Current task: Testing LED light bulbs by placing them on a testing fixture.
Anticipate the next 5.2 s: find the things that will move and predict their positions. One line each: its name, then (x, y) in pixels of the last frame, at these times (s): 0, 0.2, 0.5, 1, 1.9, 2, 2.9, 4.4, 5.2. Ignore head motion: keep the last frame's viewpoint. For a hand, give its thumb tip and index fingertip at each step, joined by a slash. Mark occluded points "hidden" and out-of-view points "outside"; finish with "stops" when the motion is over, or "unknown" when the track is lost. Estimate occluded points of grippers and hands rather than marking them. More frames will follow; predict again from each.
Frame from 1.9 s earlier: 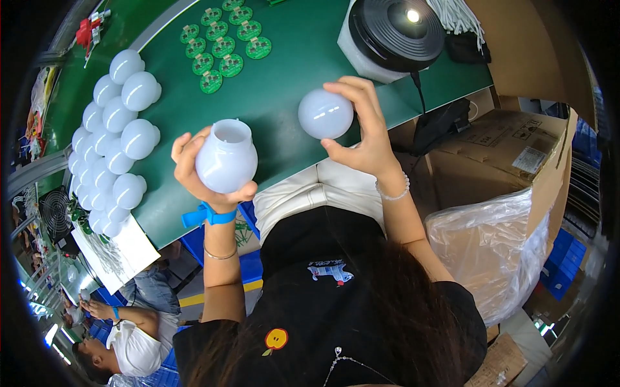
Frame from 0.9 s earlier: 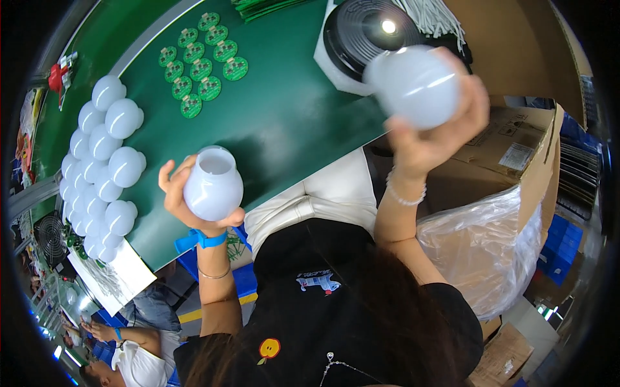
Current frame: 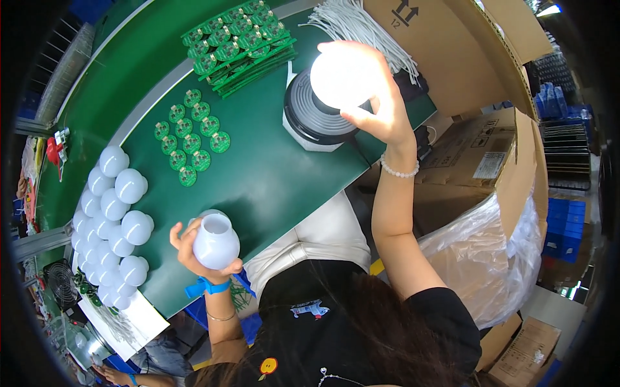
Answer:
white plastic bulb shell: (342, 77) (343, 80) (341, 73) (361, 84) (345, 78) (341, 72) (382, 96) (366, 83) (344, 81)
white plastic bulb shell: (216, 243) (216, 243) (215, 242) (215, 241) (215, 240) (214, 240) (213, 239) (203, 254) (220, 249)
left hand: (248, 263)/(190, 229) (248, 264)/(191, 229) (248, 262)/(190, 228) (248, 261)/(191, 228) (247, 260)/(188, 226) (245, 260)/(187, 225) (242, 261)/(186, 226) (226, 248)/(182, 250) unknown
right hand: (343, 113)/(340, 50) (344, 118)/(338, 54) (334, 107)/(339, 46) (352, 116)/(376, 64) (333, 110)/(357, 59) (321, 94)/(344, 43) (343, 119)/(418, 63) (352, 107)/(378, 57) (341, 112)/(369, 63)

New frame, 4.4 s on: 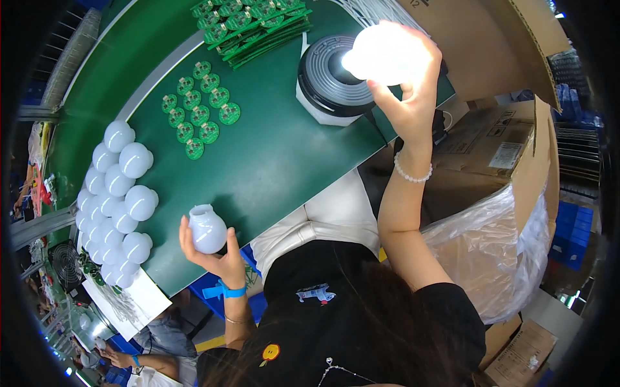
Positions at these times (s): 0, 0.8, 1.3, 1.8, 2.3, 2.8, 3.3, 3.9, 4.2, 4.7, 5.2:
white plastic bulb shell: (386, 54) (362, 51) (369, 33) (372, 40) (366, 37) (368, 33) (361, 36) (361, 36) (363, 36) (364, 47) (353, 53)
white plastic bulb shell: (207, 230) (225, 225) (235, 222) (235, 223) (236, 222) (237, 222) hidden hidden hidden (238, 223) (238, 222)
right hand: (370, 78)/(398, 29) (358, 82)/(389, 33) (347, 74)/(378, 15) (354, 64)/(377, 14) (347, 52)/(373, 15) (361, 43)/(381, 1) (347, 55)/(362, 17) (345, 55)/(365, 12) (347, 56)/(371, 11) (359, 76)/(382, 22) (350, 90)/(389, 14)

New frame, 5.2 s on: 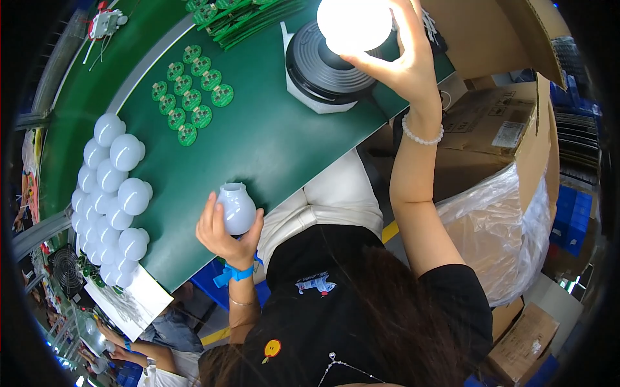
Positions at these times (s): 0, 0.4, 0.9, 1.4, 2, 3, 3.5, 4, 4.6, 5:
white plastic bulb shell: (354, 21) (376, 26) (354, 16) (366, 30) (367, 26) (348, 48) (348, 47) (351, 44) (351, 46) (350, 51)
right hand: (352, 60)/outside (362, 55)/outside (333, 48)/outside (360, 64)/(393, 5) (350, 43)/outside (363, 31)/outside (362, 33)/outside (367, 28)/outside (365, 49)/(369, 5) (366, 58)/outside

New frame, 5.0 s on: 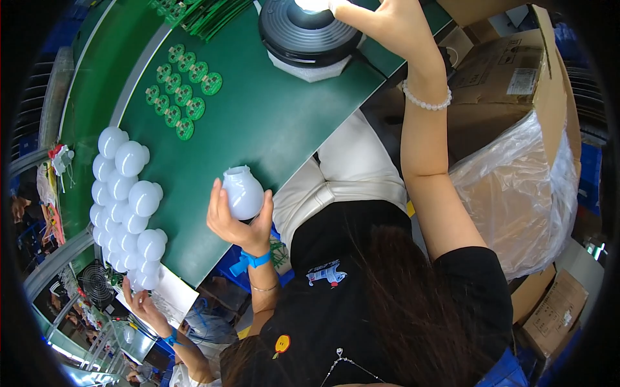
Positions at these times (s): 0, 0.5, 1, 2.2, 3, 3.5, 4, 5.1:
white plastic bulb shell: (314, 4) (262, 15) (156, 175) (152, 177) stops
white plastic bulb shell: (242, 193) (253, 184) (247, 202) outside outside outside outside hidden
left hand: (266, 189)/(221, 189) (274, 184)/(232, 180) (278, 195)/(223, 201) (270, 180)/(252, 165) (269, 175)/(258, 166) stops
right hand: (336, 8)/outside (256, 57)/outside (182, 175)/(145, 174) (347, 3)/outside (319, 18)/outside (299, 5)/outside outside unknown

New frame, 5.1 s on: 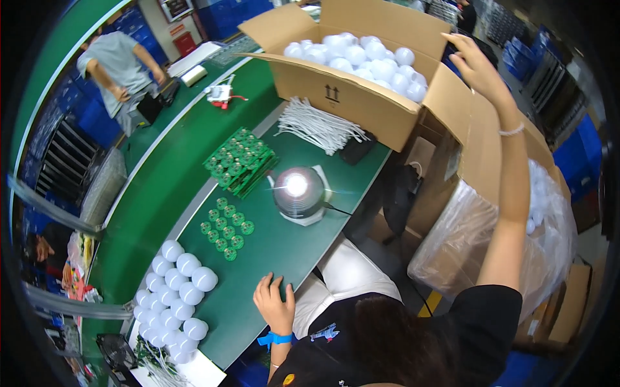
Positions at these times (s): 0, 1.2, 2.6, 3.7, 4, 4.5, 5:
white plastic bulb shell: hidden hidden hidden hidden (549, 210) (477, 230) (389, 241)
white plastic bulb shell: hidden hidden hidden hidden (537, 220) (447, 222) (352, 234)
left hand: (289, 287)/(279, 280) (268, 285)/(256, 273) (278, 292)/(266, 275) (297, 281)/(287, 266) (392, 244)/(392, 225) (466, 242)/(448, 190) (361, 235)/(331, 223)
right hand: (458, 58)/(449, 37) (549, 177)/(551, 175) (511, 200)/(518, 195) (531, 191)/(528, 193) (557, 205)/(547, 202) (501, 218)/(475, 211) (409, 226)/(372, 228)

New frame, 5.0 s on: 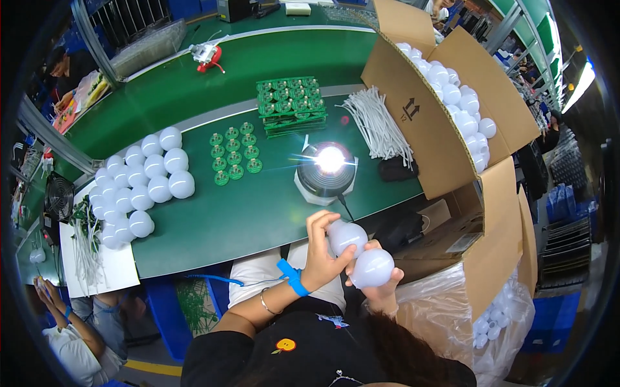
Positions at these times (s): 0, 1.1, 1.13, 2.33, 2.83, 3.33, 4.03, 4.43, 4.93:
white plastic bulb shell: (373, 268) (364, 247) (364, 247) (396, 183) (371, 157) (345, 149) (350, 146) (380, 154) (471, 99)
white plastic bulb shell: (347, 239) (321, 278) (321, 277) (276, 236) (209, 218) (220, 214) (223, 215) (224, 217) (240, 203)
left hand: (354, 246)/(337, 216) (338, 264)/(343, 240) (338, 259)/(341, 237) (253, 215)/(260, 217) (247, 238)/(234, 225) (253, 234)/(246, 220) (253, 236)/(246, 220) (255, 236)/(249, 224) (266, 234)/(255, 220)
right hand: (400, 268)/(367, 246) (357, 264)/(365, 226) (355, 263)/(366, 226) (401, 193)/(412, 173) (365, 168)/(391, 143) (336, 179)/(358, 138) (342, 173)/(351, 144) (356, 174)/(404, 142) (502, 109)/(521, 98)

